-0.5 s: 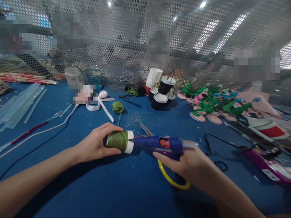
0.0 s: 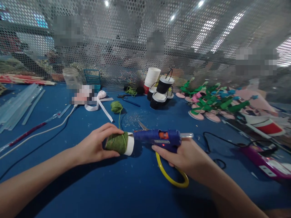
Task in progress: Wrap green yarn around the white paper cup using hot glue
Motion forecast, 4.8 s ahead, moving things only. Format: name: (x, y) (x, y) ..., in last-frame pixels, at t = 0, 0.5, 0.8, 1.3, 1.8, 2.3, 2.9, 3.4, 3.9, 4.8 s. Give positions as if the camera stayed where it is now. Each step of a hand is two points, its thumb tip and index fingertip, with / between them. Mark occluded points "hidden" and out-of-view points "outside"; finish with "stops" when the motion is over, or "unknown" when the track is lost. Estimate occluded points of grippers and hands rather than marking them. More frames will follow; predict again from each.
white paper cup wrapped in green yarn: (120, 144) (120, 145) (120, 144) (120, 143) (119, 141) (120, 141) (121, 142) (120, 140) (118, 137) (120, 140)
blue hot glue gun: (160, 138) (159, 137) (161, 139) (161, 144) (160, 148) (163, 142) (160, 137) (160, 138) (159, 144) (160, 136)
left hand: (118, 152)/(124, 133) (118, 152)/(125, 135) (117, 152)/(124, 135) (119, 151)/(124, 133) (120, 148)/(121, 131) (118, 149)/(124, 133) (117, 150)/(124, 139) (116, 147)/(123, 136) (118, 145)/(120, 127) (117, 148)/(124, 138)
right hand: (153, 144)/(154, 147) (154, 144)/(161, 153) (155, 145)/(160, 154) (156, 148)/(159, 158) (165, 152)/(153, 159) (157, 148)/(160, 156) (154, 143)/(163, 154) (154, 145)/(163, 154) (153, 149)/(155, 155) (152, 142)/(156, 150)

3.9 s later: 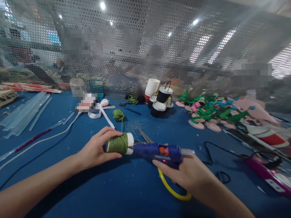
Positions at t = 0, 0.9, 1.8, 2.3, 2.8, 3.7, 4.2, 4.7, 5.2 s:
white paper cup wrapped in green yarn: (120, 144) (123, 148) (118, 141) (123, 151) (125, 154) (126, 152) (125, 152) (127, 155) (126, 153)
blue hot glue gun: (161, 153) (161, 144) (153, 124) (159, 128) stops
left hand: (120, 153)/(122, 135) (119, 156)/(126, 146) (117, 149)/(120, 134) (120, 160)/(128, 145) (121, 161)/(130, 148) (123, 162)/(125, 143) (124, 162)/(123, 140) (126, 168)/(126, 143) (124, 166)/(125, 144)
right hand: (155, 158)/(157, 164) (154, 151)/(157, 159) (152, 125)/(153, 130) (121, 131)/(120, 134) (120, 137)/(122, 140) (125, 133)/(126, 136) (135, 123)/(136, 126) (132, 126)/(135, 132) (129, 130)/(132, 135)

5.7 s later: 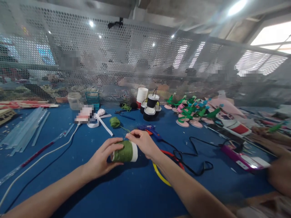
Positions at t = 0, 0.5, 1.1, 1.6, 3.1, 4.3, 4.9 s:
white paper cup wrapped in green yarn: (125, 151) (125, 151) (121, 150) (121, 152) (118, 147) stops
blue hot glue gun: (151, 130) (151, 130) (151, 130) (151, 130) (152, 127) (149, 150) (150, 149)
left hand: (122, 160)/(123, 147) (120, 158)/(125, 149) (124, 157)/(122, 142) (123, 160)/(121, 144) (119, 154)/(120, 140) stops
right hand: (125, 134)/(129, 139) (126, 134)/(128, 138) (123, 138)/(125, 142) (116, 133)/(117, 135) (148, 135)/(147, 137) (144, 154)/(150, 158) (145, 154)/(148, 157)

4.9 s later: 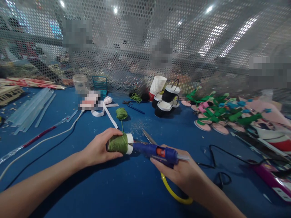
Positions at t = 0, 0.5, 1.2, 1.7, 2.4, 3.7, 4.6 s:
white paper cup wrapped in green yarn: (120, 144) (121, 146) (121, 145) (122, 149) (123, 150) (120, 143) (124, 149)
left hand: (121, 153)/(123, 136) (122, 156)/(124, 139) (122, 155)/(124, 137) (122, 158)/(127, 144) (121, 158)/(127, 145) (122, 153)/(123, 136) (122, 158)/(128, 147)
right hand: (152, 158)/(156, 162) (152, 157)/(153, 158) (155, 158)/(155, 162) (154, 153)/(153, 156) (153, 153)/(155, 156) (154, 160)/(154, 164) (154, 154)/(152, 154)

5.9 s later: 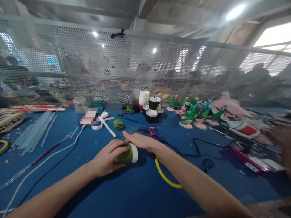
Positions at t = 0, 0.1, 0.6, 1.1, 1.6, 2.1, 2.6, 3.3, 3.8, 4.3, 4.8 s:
white paper cup wrapped in green yarn: (126, 154) (126, 155) (126, 153) (129, 158) (130, 160) (131, 164) (131, 158) (131, 158) (129, 157) (125, 147) (125, 152)
left hand: (124, 163)/(130, 151) (124, 163)/(130, 151) (129, 163)/(128, 143) (131, 169)/(131, 148) (132, 172)/(132, 151) (133, 174)/(132, 154) (133, 172)/(133, 149) (132, 171)/(132, 150) (130, 170)/(132, 150) (126, 160)/(125, 142) (127, 163)/(127, 141)
right hand: (122, 134)/(125, 145) (120, 136)/(123, 143) (134, 125)/(135, 131) (134, 127)/(136, 133) (134, 126)/(135, 132) (134, 124)/(136, 131) (132, 130)/(133, 136) (129, 137)/(132, 143) (128, 138)/(131, 145) (128, 140)/(133, 146) (133, 139)/(134, 142)

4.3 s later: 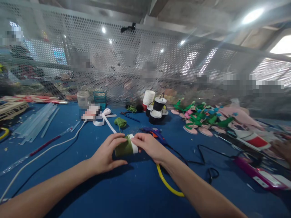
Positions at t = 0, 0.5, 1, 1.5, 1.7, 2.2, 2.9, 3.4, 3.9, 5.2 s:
white paper cup wrapped in green yarn: (126, 146) (126, 150) (127, 156) (128, 155) (128, 155) (126, 152) (123, 149) (123, 149) (123, 149) (125, 152)
blue hot glue gun: (156, 133) (156, 133) (156, 133) (156, 133) (156, 133) (157, 124) (154, 139) (152, 144) (150, 147) (153, 144)
left hand: (126, 160)/(127, 141) (126, 162)/(129, 140) (129, 168)/(134, 144) (128, 166)/(132, 147) (127, 165)/(131, 147) (126, 161)/(128, 144) (124, 158)/(124, 141) (124, 158)/(124, 141) (124, 158)/(123, 142) (123, 161)/(127, 143)
right hand: (130, 139)/(135, 146) (136, 138)/(136, 142) (140, 133)/(126, 144) (138, 129)/(129, 138) (152, 127)/(152, 127) (159, 132)/(159, 126) (150, 150)/(151, 155) (149, 155)/(154, 160) (149, 158)/(156, 165) (152, 155)/(155, 163)

